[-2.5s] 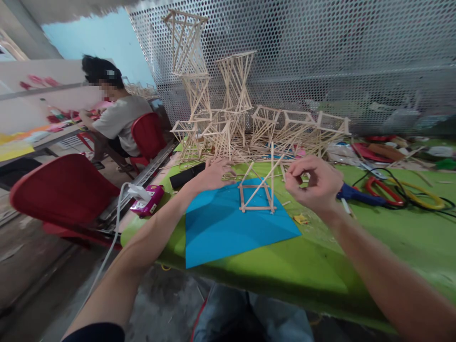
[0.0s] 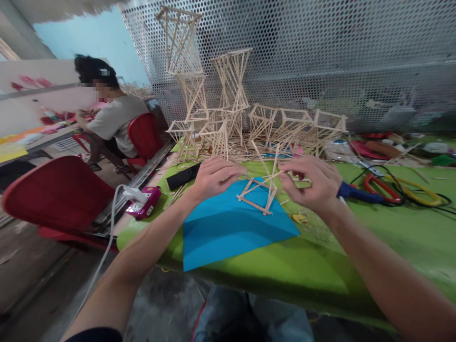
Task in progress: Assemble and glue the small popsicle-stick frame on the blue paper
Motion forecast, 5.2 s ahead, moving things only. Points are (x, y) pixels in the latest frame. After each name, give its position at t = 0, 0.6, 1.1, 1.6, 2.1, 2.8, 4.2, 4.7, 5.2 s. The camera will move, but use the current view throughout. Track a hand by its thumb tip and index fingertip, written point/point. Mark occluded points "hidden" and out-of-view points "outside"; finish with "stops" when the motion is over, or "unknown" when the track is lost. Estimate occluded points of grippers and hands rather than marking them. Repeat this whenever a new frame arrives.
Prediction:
flat square popsicle-stick frame: (295, 175) (295, 175) (295, 175) (295, 175) (295, 175) (295, 175) (295, 175) (304, 183) (305, 169)
left hand: (239, 175)/(244, 173) (237, 172)/(240, 169) (241, 174)/(247, 171) (243, 180)/(252, 175) (244, 180)/(252, 176) (243, 183)/(246, 155) (236, 175)/(236, 146) stops
right hand: (281, 173)/(279, 172) (285, 174)/(283, 176) (282, 168)/(280, 168) (281, 167)/(281, 161) (273, 171)/(273, 163) (266, 178)/(272, 153) (300, 180)/(301, 178) (299, 183)/(300, 181) (302, 170)/(303, 169)

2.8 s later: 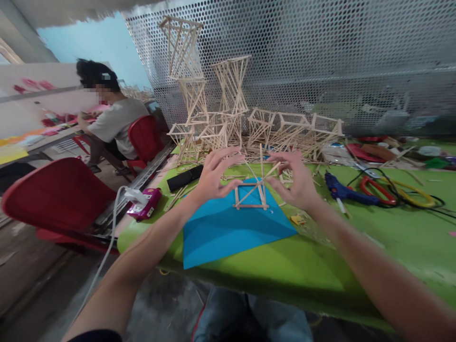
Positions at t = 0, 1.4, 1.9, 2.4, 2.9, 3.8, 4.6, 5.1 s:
flat square popsicle-stick frame: (289, 176) (289, 176) (299, 184) (299, 171) (314, 131) (294, 123) (260, 152) (248, 157)
left hand: (243, 185)/(245, 157) (235, 177)/(235, 149) (235, 178)/(235, 148) (235, 178)/(235, 149) (238, 179)/(236, 149) (235, 176)/(234, 156) (228, 160)/(234, 163) (228, 147)/(233, 148)
right hand: (265, 180)/(270, 156) (299, 182)/(299, 180) (297, 185)/(299, 183) (300, 172)/(301, 171) (327, 136)/(325, 133) (286, 160)/(305, 148) (276, 182)/(288, 156) (276, 172)/(264, 164)

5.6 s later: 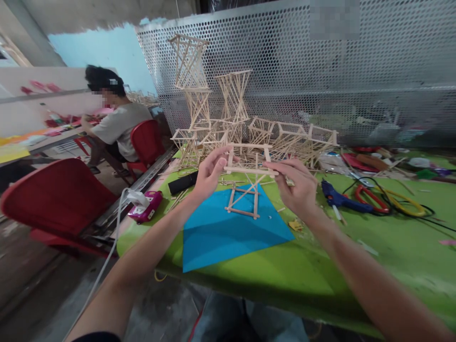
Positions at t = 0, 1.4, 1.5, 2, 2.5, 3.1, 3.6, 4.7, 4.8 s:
popsicle-stick frame with slanted struts: (245, 192) (245, 192) (245, 192) (245, 192) (245, 191) (236, 184) (235, 183) (261, 163) (261, 164)
flat square popsicle-stick frame: (249, 160) (249, 166) (249, 166) (252, 167) (307, 140) (271, 172) (247, 207) stops
left hand: (224, 161)/(233, 148) (238, 185)/(243, 172) (238, 186)/(243, 172) (238, 187)/(238, 166) (232, 194)/(236, 189) (228, 174)/(229, 177) (226, 163)/(229, 165) (232, 169)/(235, 169) (236, 184)/(240, 179)
right hand: (276, 172)/(264, 164) (271, 179)/(262, 170) (271, 180)/(261, 169) (275, 177)/(268, 169) (321, 145)/(318, 154) (281, 164)/(283, 173) (285, 170)/(283, 170) (263, 177)/(260, 183) (262, 178)/(261, 184)

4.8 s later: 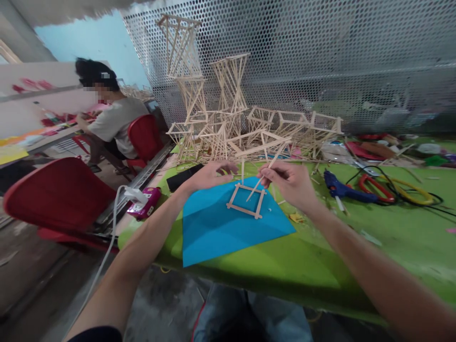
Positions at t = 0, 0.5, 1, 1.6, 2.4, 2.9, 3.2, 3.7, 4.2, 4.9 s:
popsicle-stick frame with slanted struts: (259, 155) (258, 164) (253, 168) (253, 168) (252, 169) (251, 168) (250, 168) (250, 169) (250, 169) (256, 167)
left hand: (235, 178)/(239, 172) (242, 184)/(243, 184) (236, 189)/(237, 185) (239, 205)/(241, 206) (237, 204)/(237, 205) (235, 205)/(234, 208) (234, 205)/(235, 207) (232, 208)/(234, 206) (231, 209)/(234, 206) (238, 207)/(240, 207)
right hand: (261, 170)/(260, 176) (257, 179)/(253, 183) (250, 191)/(249, 195) (250, 191)/(246, 192) (253, 208)/(258, 211) (254, 206)/(259, 211) (254, 207)/(258, 210) (256, 214)/(259, 215) (254, 216)/(260, 215) (260, 211)/(265, 211)

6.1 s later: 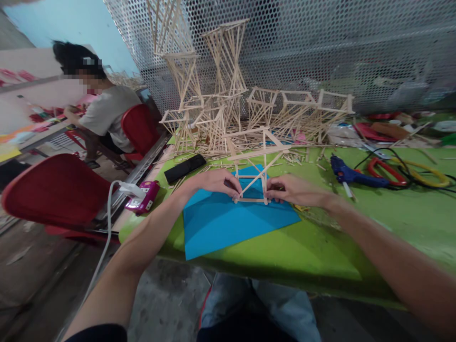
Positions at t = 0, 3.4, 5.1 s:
popsicle-stick frame with slanted struts: (256, 156) (251, 143) (250, 144)
blue hot glue gun: (347, 174) (302, 189) hidden
left hand: (240, 198)/(242, 199) (241, 186)/(243, 187) (240, 184)/(243, 184)
right hand: (262, 197)/(268, 199) (293, 201)/(304, 198) unknown

